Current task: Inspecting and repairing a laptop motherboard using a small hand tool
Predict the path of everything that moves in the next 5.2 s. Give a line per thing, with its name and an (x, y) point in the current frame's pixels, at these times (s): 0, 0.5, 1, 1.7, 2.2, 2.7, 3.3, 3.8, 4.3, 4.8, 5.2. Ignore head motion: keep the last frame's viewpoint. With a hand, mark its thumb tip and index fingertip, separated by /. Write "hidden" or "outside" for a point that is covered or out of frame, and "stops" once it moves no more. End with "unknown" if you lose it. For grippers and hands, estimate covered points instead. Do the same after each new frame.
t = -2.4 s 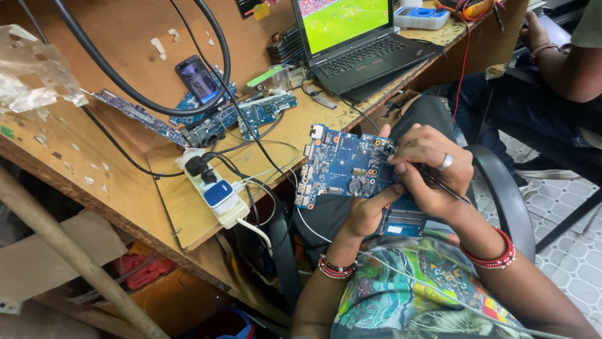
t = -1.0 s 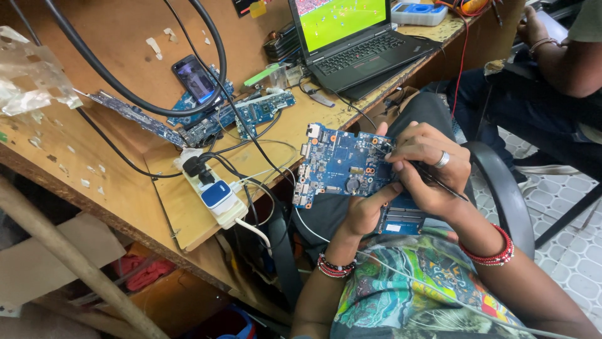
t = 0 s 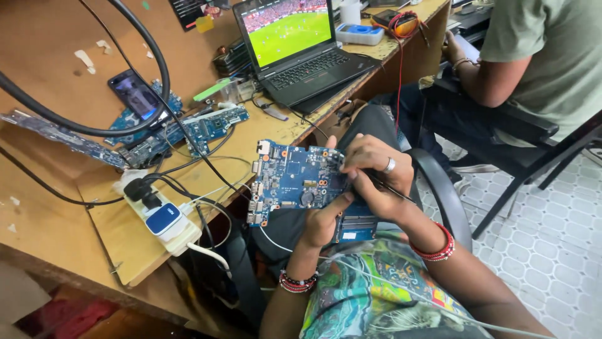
blue laptop motherboard: (310, 186) (308, 182) (307, 180) (308, 181) (309, 183) (299, 188) (269, 197) (262, 207) (266, 224) (272, 234) (283, 239)
metal tweezers: (380, 184) (375, 180) (378, 181) (377, 184) (382, 185) (412, 159) (412, 175) (363, 193) (362, 194) (363, 199) (365, 201)
left hand: (353, 192)/(327, 136) (350, 190)/(327, 137) (350, 190)/(328, 137) (352, 192)/(329, 137) (352, 193)/(331, 138) (322, 184)/(294, 142) (277, 188)/(243, 154) (288, 201)/(252, 168) (305, 212)/(265, 184) (310, 212)/(270, 193) (313, 213)/(282, 204)
right hand: (348, 167)/(340, 172) (345, 162)/(339, 168) (344, 163)/(339, 170) (345, 165)/(340, 172) (345, 167)/(341, 175) (389, 137)/(384, 147) (382, 144)/(401, 147) (336, 180)/(350, 180) (343, 180)/(354, 182) (342, 183)/(353, 189) (346, 185)/(358, 191)

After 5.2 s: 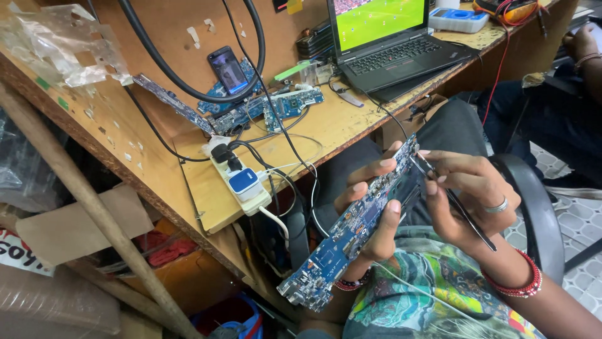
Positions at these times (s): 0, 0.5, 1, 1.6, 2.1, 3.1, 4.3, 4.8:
blue laptop motherboard: (359, 219) (357, 217) (345, 200) stops
metal tweezers: (452, 199) (458, 197) (455, 194) (455, 194) (456, 195) (460, 194) (459, 197) (465, 196)
left hand: (392, 201)/(366, 184) (392, 197)/(368, 178) (385, 197)/(350, 161) (379, 197)/(347, 151) (382, 197)/(348, 158) stops
right hand: (433, 179)/(446, 186) (439, 174)/(450, 182) (433, 175)/(444, 179) (429, 173)/(441, 179) (431, 173)/(443, 180) (436, 169)/(447, 176) (437, 175)/(447, 182) (444, 170)/(454, 178)

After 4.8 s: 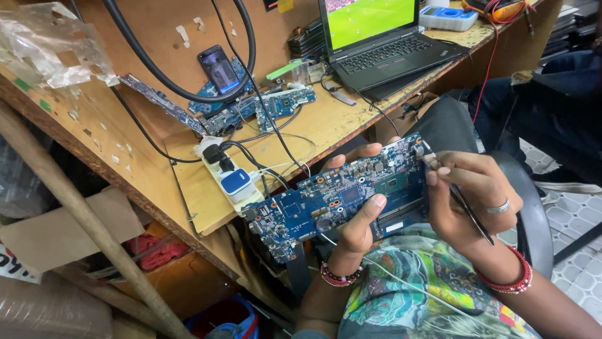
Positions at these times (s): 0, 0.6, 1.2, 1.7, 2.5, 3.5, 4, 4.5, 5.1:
blue laptop motherboard: (340, 197) (341, 197) (342, 196) (340, 193) (302, 189) (322, 192) (348, 185) (347, 189) (351, 184)
metal tweezers: (457, 193) (449, 194) (450, 193) (456, 189) (430, 127) (456, 168) (539, 123) (524, 122) (493, 121)
left hand: (379, 197)/(346, 158) (380, 197)/(347, 158) (380, 196)/(349, 157) (378, 193)/(345, 154) (343, 183)/(285, 148) (363, 189)/(321, 149) (383, 187)/(353, 143) (383, 188)/(357, 143) (390, 186)/(361, 141)
right hand: (437, 167)/(446, 175) (430, 171)/(440, 177) (429, 168)/(438, 178) (433, 165)/(440, 169) (430, 130)/(424, 123) (455, 182)/(446, 178) (568, 137)/(558, 129) (582, 129)/(571, 128) (471, 119)/(477, 111)

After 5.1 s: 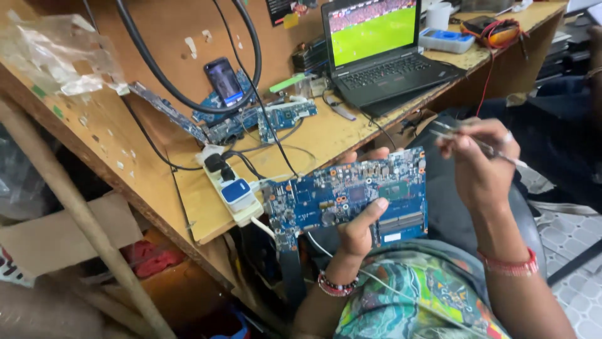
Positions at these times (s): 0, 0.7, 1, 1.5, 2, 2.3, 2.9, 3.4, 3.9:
blue laptop motherboard: (346, 198) (362, 220) (361, 214) (361, 212) (366, 213) (367, 214) (369, 216) (369, 217) (366, 221)
metal tweezers: (478, 144) (441, 217) (438, 235) (454, 219) (454, 220) (455, 223) (458, 224) (460, 228) (455, 230)
left hand: (381, 200)/(356, 158) (397, 207)/(383, 178) (399, 202)/(391, 169) (392, 211)/(387, 171) (402, 215)/(400, 172) (402, 217)/(403, 172) (403, 219)/(406, 175) (404, 219)/(405, 176) (403, 219)/(398, 177)
right hand: (458, 141)/(464, 134) (418, 212)/(423, 204) (405, 229)/(410, 221) (418, 211)/(435, 200) (420, 208)/(432, 204) (424, 208)/(432, 207) stops

